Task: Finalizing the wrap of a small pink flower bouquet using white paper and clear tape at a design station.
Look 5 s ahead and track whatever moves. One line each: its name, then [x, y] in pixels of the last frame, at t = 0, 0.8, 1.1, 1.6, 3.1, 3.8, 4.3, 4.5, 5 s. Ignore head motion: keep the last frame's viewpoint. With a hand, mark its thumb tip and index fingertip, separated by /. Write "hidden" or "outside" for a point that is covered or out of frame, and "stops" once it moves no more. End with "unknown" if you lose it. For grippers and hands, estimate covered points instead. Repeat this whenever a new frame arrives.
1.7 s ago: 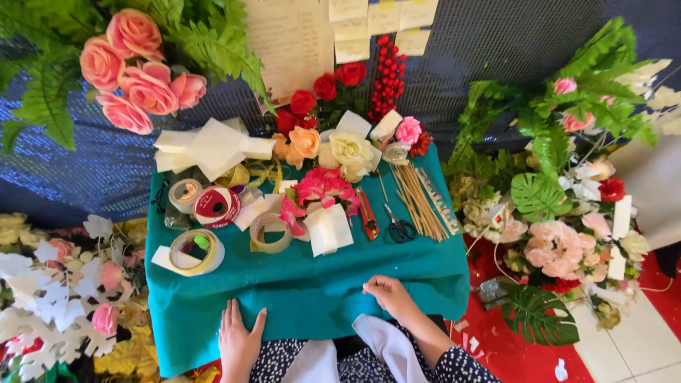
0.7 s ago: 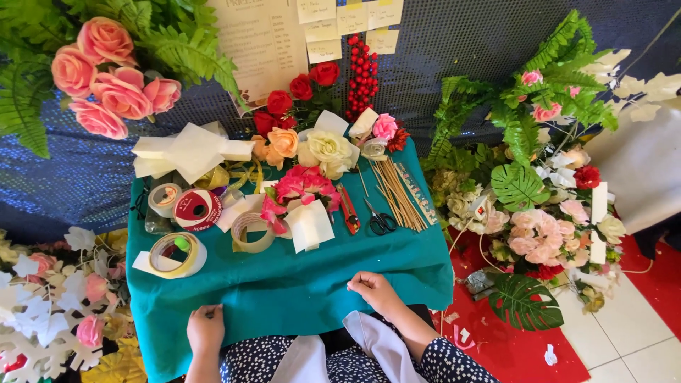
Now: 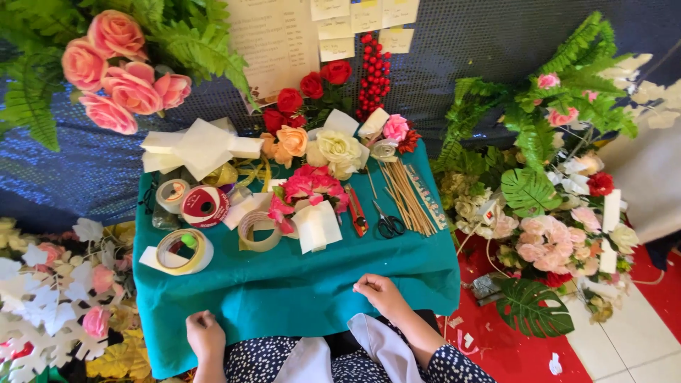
wide roll of clear tape: [260, 231] [260, 231] [260, 231] [261, 228] [284, 315] [298, 300] [297, 307] [299, 309] [304, 307]
black-handled scissors: [387, 222] [387, 222] [391, 220] [389, 220] [327, 314] [330, 306] [335, 312] stops
left hand: [205, 313]/[206, 314] [184, 355]/[167, 356] [204, 291]/[186, 279] [266, 252]/[260, 240] [302, 338]/[265, 292] [297, 320]/[286, 301] [285, 315]/[273, 294] [288, 315]/[274, 286] [290, 325]/[285, 299]
right hand: [355, 285]/[356, 294] [381, 245]/[380, 241] [386, 230]/[398, 223] [386, 229]/[398, 227] [305, 345]/[314, 319] [313, 327]/[326, 305] [314, 328]/[326, 309] stops

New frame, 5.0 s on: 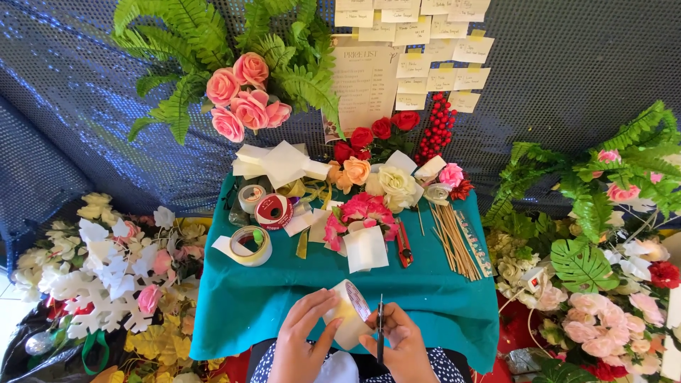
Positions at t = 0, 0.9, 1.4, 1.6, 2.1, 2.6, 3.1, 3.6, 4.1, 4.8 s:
wide roll of clear tape: [349, 314] [349, 332] [355, 329] [358, 333] [365, 335] [373, 314] [369, 336] [367, 339] [365, 328] [358, 331]
black-handled scissors: [381, 327] [388, 323] [394, 312] [398, 308] [401, 304] [407, 295] [394, 310] [389, 313] stops
left hand: [339, 323]/[338, 298] [363, 354]/[341, 310] [341, 330]/[334, 300] [337, 324]/[336, 303] [336, 327]/[339, 307] [353, 341]/[347, 309] [350, 342]/[346, 320] [342, 336]/[344, 323] [362, 353]/[342, 311] [373, 369]/[343, 302]
right hand: [360, 335]/[371, 321] [370, 345]/[373, 311] [380, 337]/[378, 298] [385, 329]/[379, 300] [396, 320]/[382, 300] [401, 304]/[385, 294] [391, 317]/[367, 318] [387, 320]/[363, 319] [390, 318]/[370, 318] [386, 323]/[366, 321]

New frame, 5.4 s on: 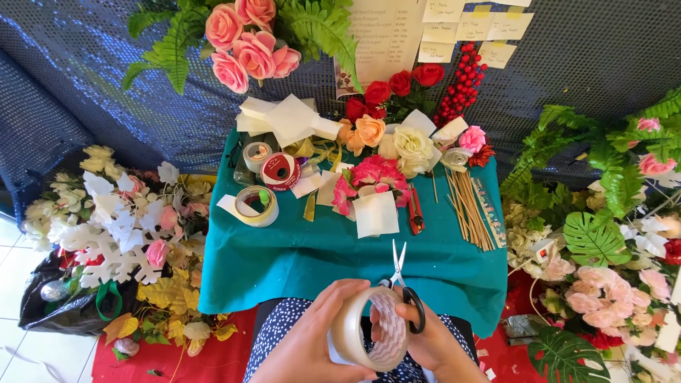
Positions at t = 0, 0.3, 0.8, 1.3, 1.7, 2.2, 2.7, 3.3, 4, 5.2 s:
wide roll of clear tape: [369, 329] [369, 325] [366, 305] [368, 301] [368, 299] [371, 293] [369, 295] [367, 300] [363, 298] [326, 266]
black-handled scissors: [401, 285] [412, 289] [411, 306] [408, 306] [402, 308] [404, 306] [396, 310] [395, 309] [389, 306] [376, 268]
left hand: [381, 373]/[371, 285] [378, 370]/[374, 287] [352, 312]/[351, 300] [346, 309]/[351, 300] [347, 306]/[347, 301] [328, 284]/[334, 287] [345, 296]/[346, 294] [344, 304]/[343, 296] [331, 286]/[332, 293] [341, 289]/[343, 268]
right hand: [395, 301]/[375, 299] [398, 314]/[384, 285] [384, 323]/[391, 282] [382, 322]/[391, 282] [379, 324]/[390, 280] [383, 319]/[398, 278] [377, 325]/[390, 282] [375, 327]/[385, 286] [375, 324]/[382, 281] [359, 269]/[358, 272]

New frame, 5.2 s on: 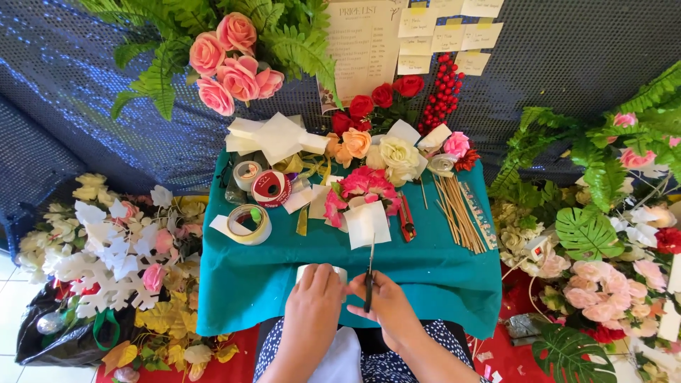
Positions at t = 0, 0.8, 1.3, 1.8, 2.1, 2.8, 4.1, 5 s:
wide roll of clear tape: [321, 279] [325, 283] [342, 315] [342, 318] [342, 323] [348, 324] [344, 348] [343, 355]
black-handled scissors: [369, 278] [368, 276] [364, 283] [367, 291] [365, 294] [366, 291] [371, 287] [384, 278]
left hand: [337, 301]/[338, 280] [354, 303]/[356, 291] [366, 331]/[342, 278] [352, 345]/[345, 277] [354, 350]/[351, 283] [354, 319]/[356, 290] [364, 358]/[367, 317] [360, 365]/[369, 329]
right hand: [353, 279]/[353, 283] [354, 290]/[359, 286] [354, 300]/[358, 292] [363, 302]/[372, 296] [369, 308]/[363, 296] [376, 289]/[378, 291] [364, 296]/[365, 286] [368, 286]/[375, 282]

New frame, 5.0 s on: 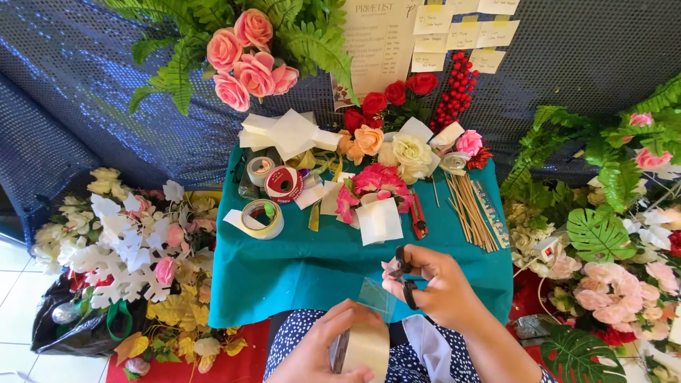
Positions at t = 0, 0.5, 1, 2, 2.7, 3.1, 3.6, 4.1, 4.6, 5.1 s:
wide roll of clear tape: [362, 349] [364, 356] [366, 353] [343, 351] [339, 353] [340, 351] [342, 348] [342, 350] stops
black-handled scissors: [401, 274] [404, 278] [409, 281] [412, 347] [409, 345] [407, 339] [405, 334] [398, 332] [400, 342] [396, 338]
left hand: [381, 358]/[386, 325] [382, 364]/[388, 337] outside/[389, 284] outside/[374, 280] outside/[375, 282] outside/[376, 277] outside/[378, 274] outside/[377, 277] outside/[381, 279] outside/[383, 283]
right hand: [385, 282]/[393, 278] [387, 289]/[395, 283] [388, 293]/[402, 289] [413, 378]/[399, 359] [402, 375]/[401, 363] [399, 369]/[405, 362] [396, 360]/[401, 356] [390, 356]/[405, 354] [397, 368]/[381, 356] [388, 366]/[379, 353]

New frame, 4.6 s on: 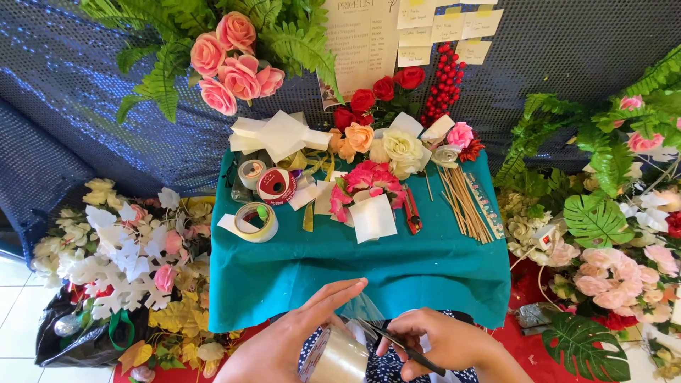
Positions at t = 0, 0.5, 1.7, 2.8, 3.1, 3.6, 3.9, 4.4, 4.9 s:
wide roll of clear tape: [335, 356] [336, 359] [337, 357] [338, 357] [338, 356] [336, 348] [318, 329] [307, 277] [280, 204]
black-handled scissors: [396, 342] [392, 338] [391, 337] [392, 333] [392, 332] [390, 317] [403, 289] [431, 246] [433, 230]
small strip of clear tape: hidden hidden hidden hidden hidden [362, 290] [328, 268] [300, 232] hidden
left hand: outside/[372, 280] outside/[374, 285] outside/[373, 283] outside/[373, 283] outside/[373, 284] [355, 381]/[360, 268] [330, 337]/[324, 252] [323, 281]/[298, 221] [296, 207]/[265, 161]
right hand: [393, 369]/[378, 356] [385, 366]/[377, 353] [381, 363]/[379, 352] [381, 359]/[386, 353] [382, 359]/[387, 353] [381, 342]/[379, 334] [398, 312]/[400, 300] [430, 258]/[437, 249] [433, 244]/[434, 235]

